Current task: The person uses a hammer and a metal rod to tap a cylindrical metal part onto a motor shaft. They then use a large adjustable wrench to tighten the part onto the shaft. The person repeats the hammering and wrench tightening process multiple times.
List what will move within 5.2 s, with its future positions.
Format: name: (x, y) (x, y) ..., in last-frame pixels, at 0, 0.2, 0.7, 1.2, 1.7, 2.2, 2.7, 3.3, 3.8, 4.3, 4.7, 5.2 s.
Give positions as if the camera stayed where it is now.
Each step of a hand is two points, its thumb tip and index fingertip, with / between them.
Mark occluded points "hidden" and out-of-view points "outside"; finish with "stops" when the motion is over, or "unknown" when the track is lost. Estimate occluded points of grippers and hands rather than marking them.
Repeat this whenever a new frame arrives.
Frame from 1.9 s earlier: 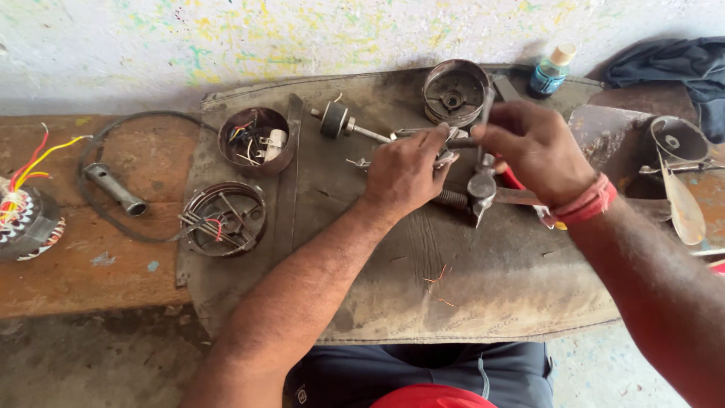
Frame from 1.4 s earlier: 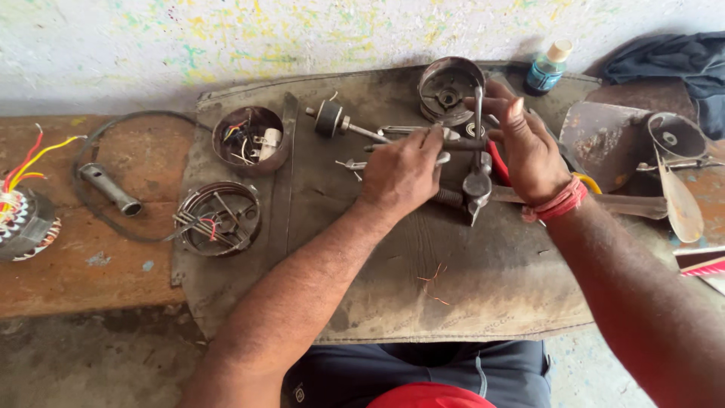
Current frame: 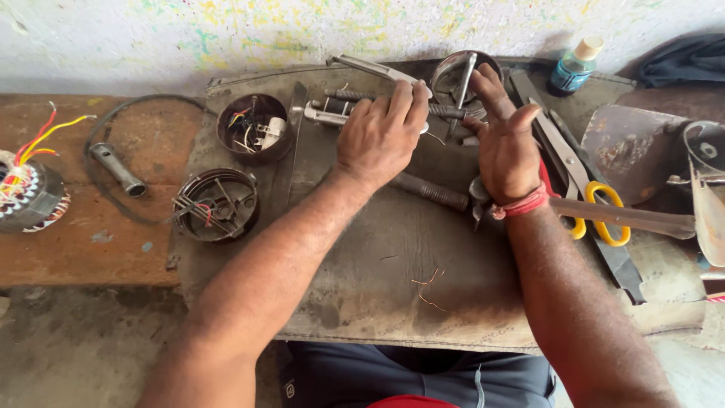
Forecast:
left hand: (406, 112)/(412, 81) (403, 110)/(410, 79) (413, 118)/(425, 91) (408, 110)/(414, 85) (400, 117)/(412, 91) (398, 123)/(413, 94) (398, 118)/(411, 92) (393, 123)/(409, 91) (391, 123)/(407, 95) (393, 122)/(409, 92) stops
right hand: (531, 108)/(471, 74) (522, 116)/(479, 78) (521, 145)/(463, 131) (495, 146)/(457, 131) (521, 124)/(469, 105) (506, 130)/(479, 83) (527, 110)/(480, 97) (496, 134)/(454, 133) (516, 115)/(485, 79) (499, 132)/(464, 123) (517, 126)/(473, 106) (508, 118)/(480, 93)

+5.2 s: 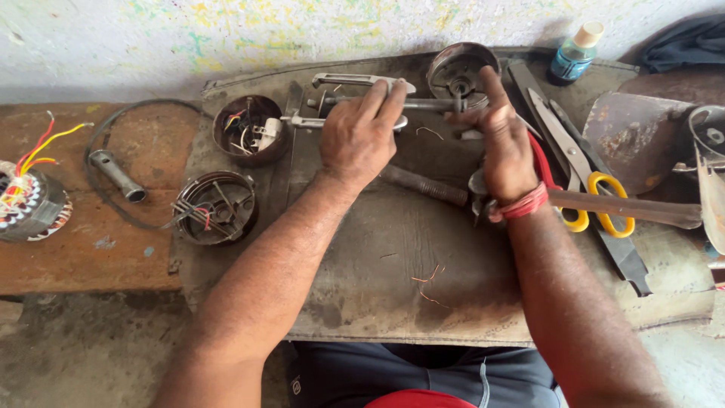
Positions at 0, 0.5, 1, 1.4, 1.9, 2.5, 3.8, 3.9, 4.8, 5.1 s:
metal two-jaw bearing puller with T-handle: (378, 103) (390, 108) (382, 106) (396, 105) (389, 105) (399, 116) (400, 131) (401, 138) (408, 135) (414, 126)
left hand: (392, 113)/(399, 86) (392, 119)/(410, 89) (385, 118)/(401, 88) (392, 117)/(412, 87) (388, 122)/(406, 84) (399, 130)/(414, 94) (408, 142)/(414, 105) (426, 154)/(420, 112) (433, 139)/(427, 101) (426, 131)/(426, 95)
right hand: (500, 109)/(473, 85) (527, 107)/(480, 75) (517, 131)/(463, 124) (518, 133)/(471, 118) (469, 132)/(465, 115) (514, 119)/(502, 105) (473, 152)/(447, 135) (478, 157)/(454, 134) (449, 166)/(444, 134) (480, 144)/(459, 112)

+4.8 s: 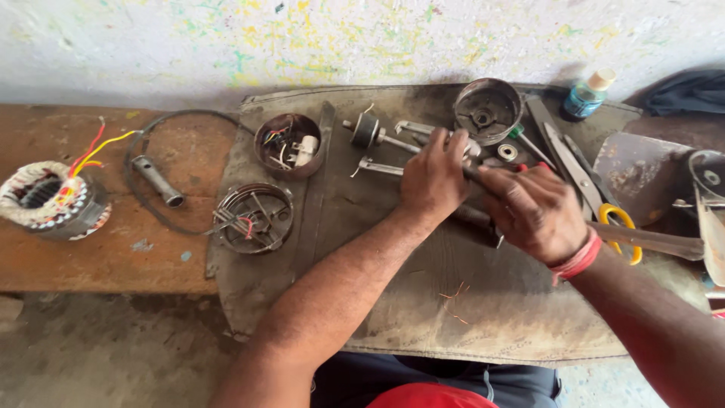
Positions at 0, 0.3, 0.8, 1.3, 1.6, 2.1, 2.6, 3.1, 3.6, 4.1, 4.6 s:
metal two-jaw bearing puller with T-handle: (444, 161) (452, 153) (452, 157) (454, 156) (454, 154) (447, 147) (447, 147) (451, 146) (446, 144) (452, 141) (452, 142)
left hand: (463, 165)/(460, 130) (458, 158)/(461, 124) (464, 161)/(465, 142) (460, 161)/(462, 138) (466, 160)/(461, 132) (463, 152)/(461, 126) stops
right hand: (486, 193)/(486, 164) (520, 175)/(505, 145) (502, 179)/(502, 146) (515, 156)/(506, 179) (540, 160)/(561, 126) (484, 190)/(488, 156) (499, 141)/(504, 126) (519, 187)/(503, 161) (517, 173)/(510, 166) (544, 138)/(527, 129) (558, 103)/(533, 101)

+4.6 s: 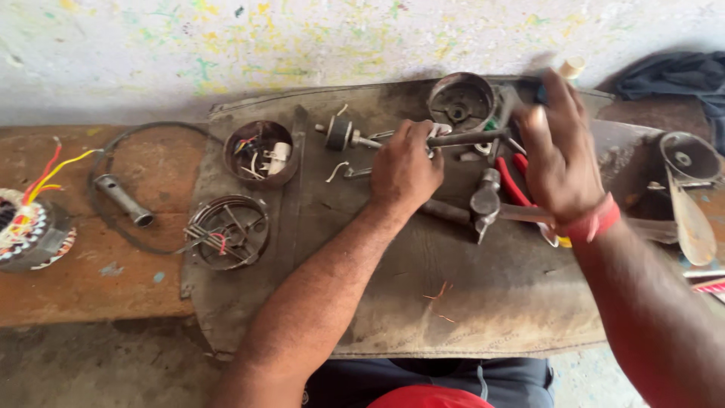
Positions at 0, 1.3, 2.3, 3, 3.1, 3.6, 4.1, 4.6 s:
left hand: (437, 155)/(430, 129) (442, 159)/(434, 133) (443, 160)/(433, 135) stops
right hand: (523, 106)/(501, 104) (529, 155)/(503, 135) (509, 204)/(492, 180) (551, 145)/(515, 128) (539, 173)/(511, 142) (541, 170)/(537, 131) (555, 144)/(538, 117) (541, 152)/(547, 119)

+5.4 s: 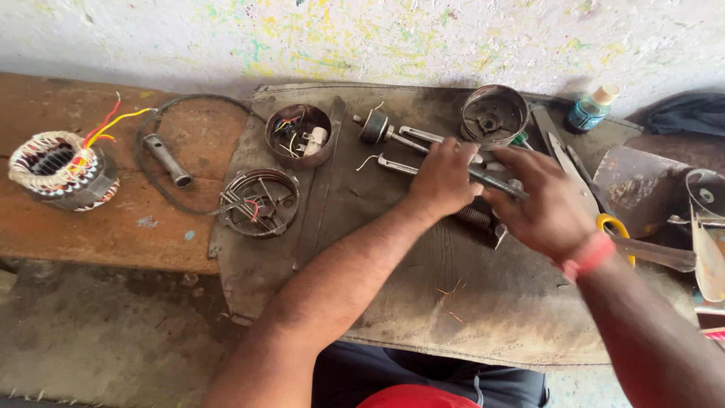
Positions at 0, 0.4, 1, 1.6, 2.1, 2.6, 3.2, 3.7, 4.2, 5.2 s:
metal two-jaw bearing puller with T-handle: (464, 170) (460, 171) (459, 174) (461, 176) (453, 182) (462, 186) (460, 175) (458, 184) stops
dark cylindrical motor rotor on steel shaft: (384, 130) (383, 135) (393, 144) (401, 144) (393, 145) (390, 146) (397, 145) stops
left hand: (476, 185)/(472, 149) (395, 159)/(391, 114) (394, 143)/(391, 127) (399, 139)/(396, 123) (393, 140)/(394, 129) (384, 140)/(387, 130) (397, 137)/(394, 130) (395, 134)/(398, 125) (397, 132)/(401, 129) (382, 167)/(401, 127)
right hand: (490, 199)/(502, 157) (418, 195)/(441, 144) (424, 184)/(442, 152) (422, 180)/(440, 139) (403, 178)/(418, 138) (446, 175)/(437, 155) (434, 141)/(438, 133) (430, 153)/(430, 140) (429, 160)/(439, 134) (394, 182)/(400, 172)

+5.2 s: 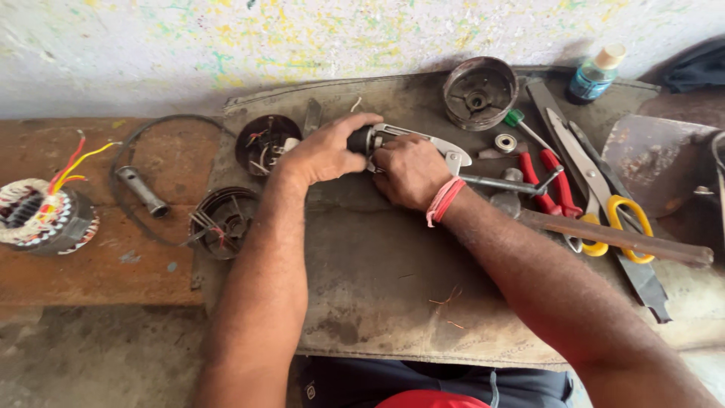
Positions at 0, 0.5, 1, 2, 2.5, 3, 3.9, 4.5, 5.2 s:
metal two-jaw bearing puller with T-handle: (451, 171) (452, 175) (442, 171) (446, 168) (450, 175) (455, 180) (453, 164) (451, 151) (453, 148)
left hand: (363, 164)/(380, 118) (373, 183)/(381, 119) (371, 176)/(377, 123) (380, 177)/(381, 121) (421, 162)/(415, 116) (459, 162)/(457, 145) (472, 106)/(450, 136) (463, 89)/(447, 122) (461, 87)/(447, 120)
right hand: (378, 179)/(384, 167) (376, 176)/(387, 158) (418, 143)/(422, 133) (431, 142)/(433, 130) (499, 107)/(502, 102) (542, 161)/(545, 150) (528, 203)/(529, 179) (560, 205)/(535, 178) (626, 133)/(584, 105)

